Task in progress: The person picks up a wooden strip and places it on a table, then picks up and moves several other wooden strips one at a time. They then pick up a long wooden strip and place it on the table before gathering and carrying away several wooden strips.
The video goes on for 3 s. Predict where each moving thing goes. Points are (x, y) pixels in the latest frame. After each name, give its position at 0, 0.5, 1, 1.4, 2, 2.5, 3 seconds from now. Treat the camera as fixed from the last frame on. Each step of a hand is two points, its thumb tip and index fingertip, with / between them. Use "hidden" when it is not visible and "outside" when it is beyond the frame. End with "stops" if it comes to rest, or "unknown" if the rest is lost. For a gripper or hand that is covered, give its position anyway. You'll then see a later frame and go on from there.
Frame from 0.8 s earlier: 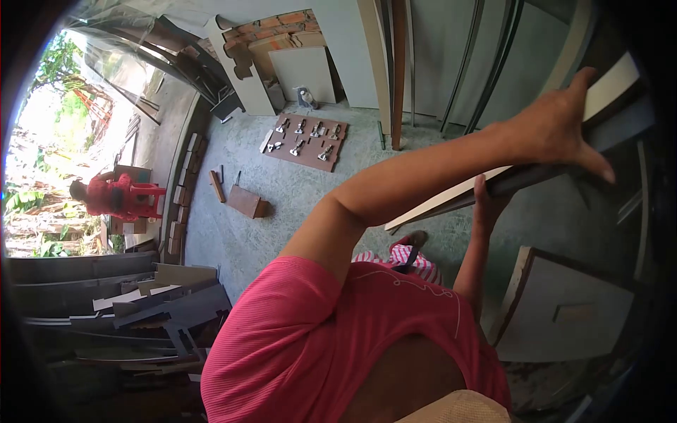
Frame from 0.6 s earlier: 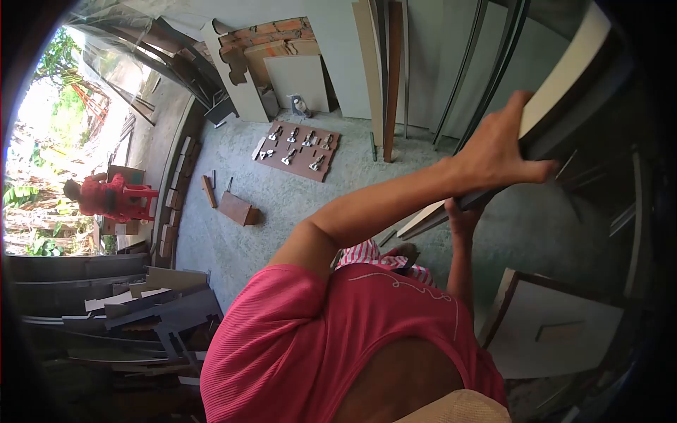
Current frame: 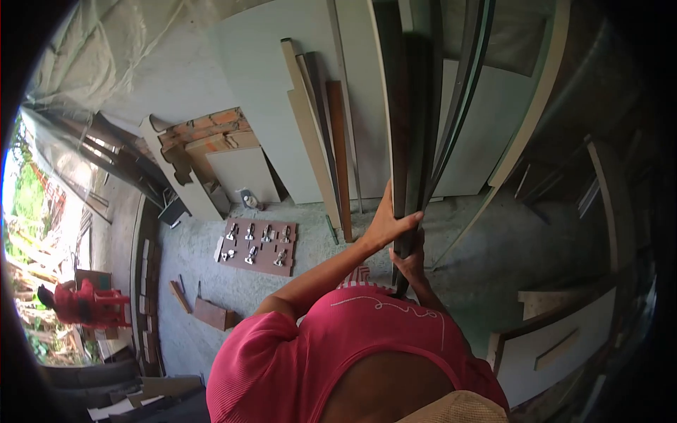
bundle of wooden strips: (410, 159) (403, 215) (412, 251) (419, 245) (460, 204) (408, 129) (365, 108)
left hand: (420, 217)/(406, 178) (429, 248)/(429, 238) (443, 284)/(435, 272) (443, 288)/(446, 268) (440, 241)/(436, 209) (396, 150)/(393, 130) (380, 103)/(374, 93)
right hand: (392, 249)/(416, 225) (405, 267)/(427, 253) (417, 294)/(439, 272) (417, 292)/(442, 265) (412, 250)/(425, 239) (373, 183)/(394, 169) (367, 171)/(387, 156)

